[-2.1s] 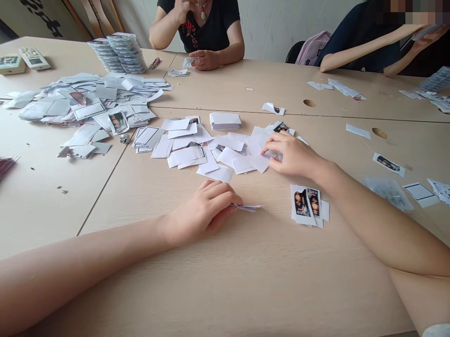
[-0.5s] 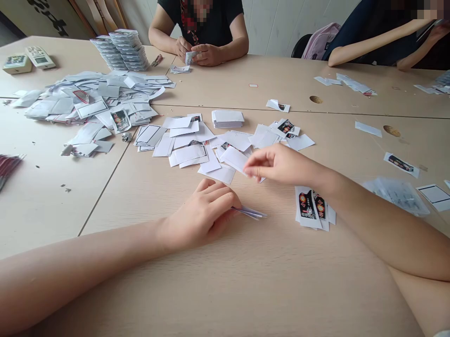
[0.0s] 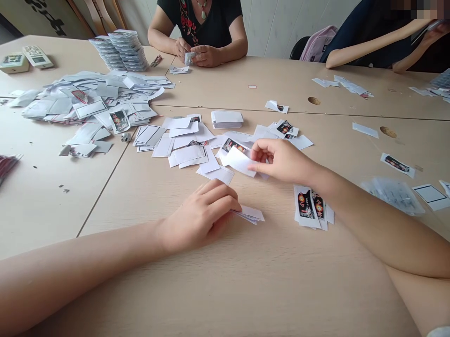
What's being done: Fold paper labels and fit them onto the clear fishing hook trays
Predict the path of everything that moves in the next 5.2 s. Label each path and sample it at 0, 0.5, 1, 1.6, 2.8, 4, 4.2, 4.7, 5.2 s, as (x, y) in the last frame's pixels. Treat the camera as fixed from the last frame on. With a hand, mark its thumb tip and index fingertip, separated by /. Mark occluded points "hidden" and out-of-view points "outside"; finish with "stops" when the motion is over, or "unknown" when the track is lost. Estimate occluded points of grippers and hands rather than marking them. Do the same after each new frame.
stack of white paper labels: (246, 214) (244, 208) (246, 212) (249, 213) (245, 216) (240, 206) (236, 198) (226, 226) (221, 237)
label with dark printed picture: (235, 148) (234, 159) (233, 171) (337, 153) stops
white paper label: (240, 162) (240, 198) hidden hidden hidden hidden hidden hidden hidden
white paper label: hidden (192, 181) (192, 181) (192, 181) (192, 181) (192, 181) (192, 181) (195, 187) (193, 196)
white paper label: hidden (249, 175) (249, 175) (249, 175) (245, 208) hidden hidden hidden hidden
white paper label: hidden hidden hidden (231, 174) (231, 174) (246, 198) hidden hidden hidden
left hand: (231, 210)/(240, 213) (230, 208)/(239, 210) (229, 211)/(238, 216) (230, 213)/(249, 213) (235, 215)/(246, 217) (231, 208)/(234, 208) (233, 205)/(230, 192) (204, 193)/(182, 177) (193, 200)/(200, 178)
right hand: (249, 170)/(255, 166) (255, 207)/(253, 215) (256, 178)/(248, 179) unknown

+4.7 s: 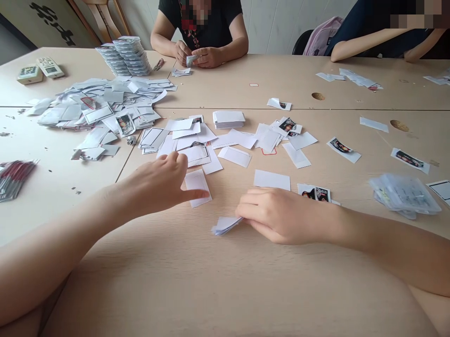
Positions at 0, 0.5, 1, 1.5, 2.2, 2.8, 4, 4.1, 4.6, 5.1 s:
stack of white paper labels: (229, 225) (224, 235) (222, 234) (226, 211) (239, 203) (241, 207) (244, 203) (243, 198) (241, 194) (243, 201)
white paper label: (198, 187) (196, 196) (218, 197) (224, 197) hidden hidden hidden hidden hidden hidden
white paper label: (235, 156) (235, 156) (235, 156) (235, 156) (230, 158) (240, 165) hidden hidden hidden hidden
white paper label: (272, 181) (272, 181) (272, 181) (272, 181) (272, 181) (272, 181) (246, 197) hidden hidden hidden
left hand: (207, 192)/(185, 177) (196, 200)/(203, 178) (222, 204)/(219, 197) (229, 188)/(228, 199) (229, 207)/(233, 207) (231, 208)/(234, 208) (230, 203)/(240, 199) (230, 203)/(240, 194) (229, 204)/(236, 197) (231, 208)/(237, 206)
right hand: (254, 220)/(252, 227) (252, 228)/(245, 236) (241, 224)/(231, 225) (247, 207)/(238, 209) (230, 163)/(230, 146) (238, 160)/(237, 155) (239, 193)/(235, 204) (240, 181)/(239, 198) (298, 158)/(314, 153) unknown

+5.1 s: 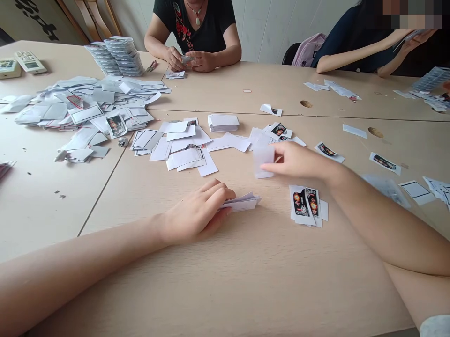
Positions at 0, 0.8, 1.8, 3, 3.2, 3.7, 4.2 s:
white paper label: (260, 144) (261, 145) (269, 158) (265, 165) (246, 181) (237, 199) hidden
left hand: (227, 210)/(233, 207) (225, 206)/(233, 199) (227, 212)/(240, 210) (228, 212)/(235, 206) (230, 211)/(230, 211) (228, 205)/(231, 202) (221, 193)/(218, 181)

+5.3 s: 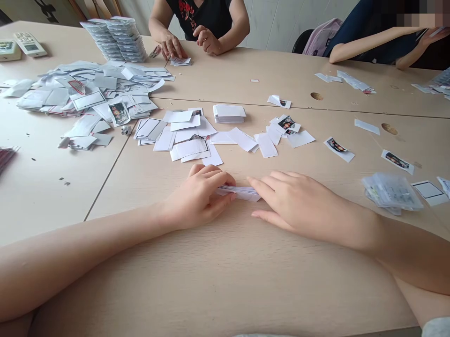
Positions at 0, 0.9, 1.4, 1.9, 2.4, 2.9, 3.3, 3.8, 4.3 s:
stack of white paper labels: (239, 193) (237, 192) (236, 194) (238, 192) (236, 191) (240, 192) (240, 192) (246, 201) (245, 197)
white paper label: (266, 145) (266, 145) (266, 145) (266, 145) (266, 145) (266, 144) (267, 159) (268, 166) (239, 184)
left hand: (233, 196)/(233, 191) (227, 196)/(230, 189) (228, 194)/(229, 195) (228, 194)/(233, 193) (226, 194)/(233, 190) (228, 193)/(234, 193) (228, 194)/(234, 194) (230, 204)/(238, 203) (227, 199)/(235, 192)
right hand: (255, 213)/(251, 186) (256, 199)/(256, 200) (247, 211)/(231, 187) (253, 199)/(243, 187) (256, 198)/(256, 202) (260, 156)/(273, 147) (269, 163)/(259, 147) (263, 166)/(276, 164) (243, 208)/(246, 207)

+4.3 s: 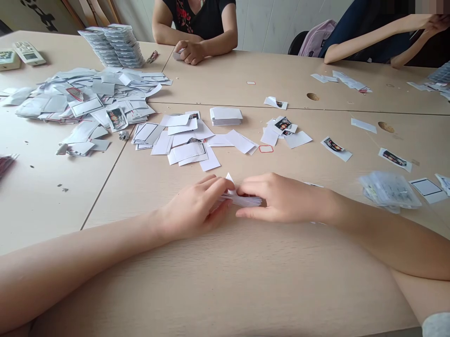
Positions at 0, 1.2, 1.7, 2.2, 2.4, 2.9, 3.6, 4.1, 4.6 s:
white paper label: (298, 139) hidden (287, 139) (245, 196) hidden hidden hidden hidden hidden
white paper label: (241, 141) (241, 141) (241, 141) (241, 141) (241, 141) (249, 164) (250, 166) (250, 166) (252, 172)
white paper label: (221, 140) (221, 140) (221, 140) (221, 140) (221, 140) (223, 151) stops
white paper label: hidden hidden hidden hidden hidden hidden (271, 145) (242, 185) hidden
left hand: (225, 202)/(233, 195) (228, 203)/(230, 206) (228, 204)/(229, 207) (228, 206)/(230, 208) (225, 204)/(240, 198) (221, 204)/(244, 194) (224, 205)/(236, 203) (220, 195)/(232, 192) (227, 203)/(234, 202)

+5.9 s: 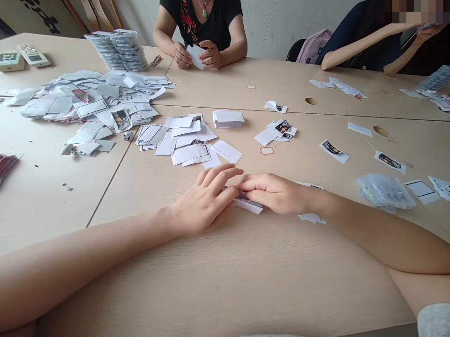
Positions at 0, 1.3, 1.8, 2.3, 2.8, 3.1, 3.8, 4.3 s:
white paper label: (266, 136) (257, 163) (274, 149) (245, 192) hidden hidden hidden hidden
white paper label: hidden hidden (270, 135) (270, 135) (270, 134) (254, 152) (262, 159) (249, 195)
left hand: (229, 202)/(238, 198) (226, 202)/(245, 194) (228, 201)/(240, 198) (228, 197)/(242, 184) (228, 198)/(231, 197) stops
right hand: (249, 195)/(235, 208) (264, 169)/(254, 157) (268, 151)/(280, 152) (265, 201)/(248, 212) (262, 153)/(259, 142) (258, 171)/(259, 169) (269, 171)/(272, 165) (263, 209)/(259, 207)

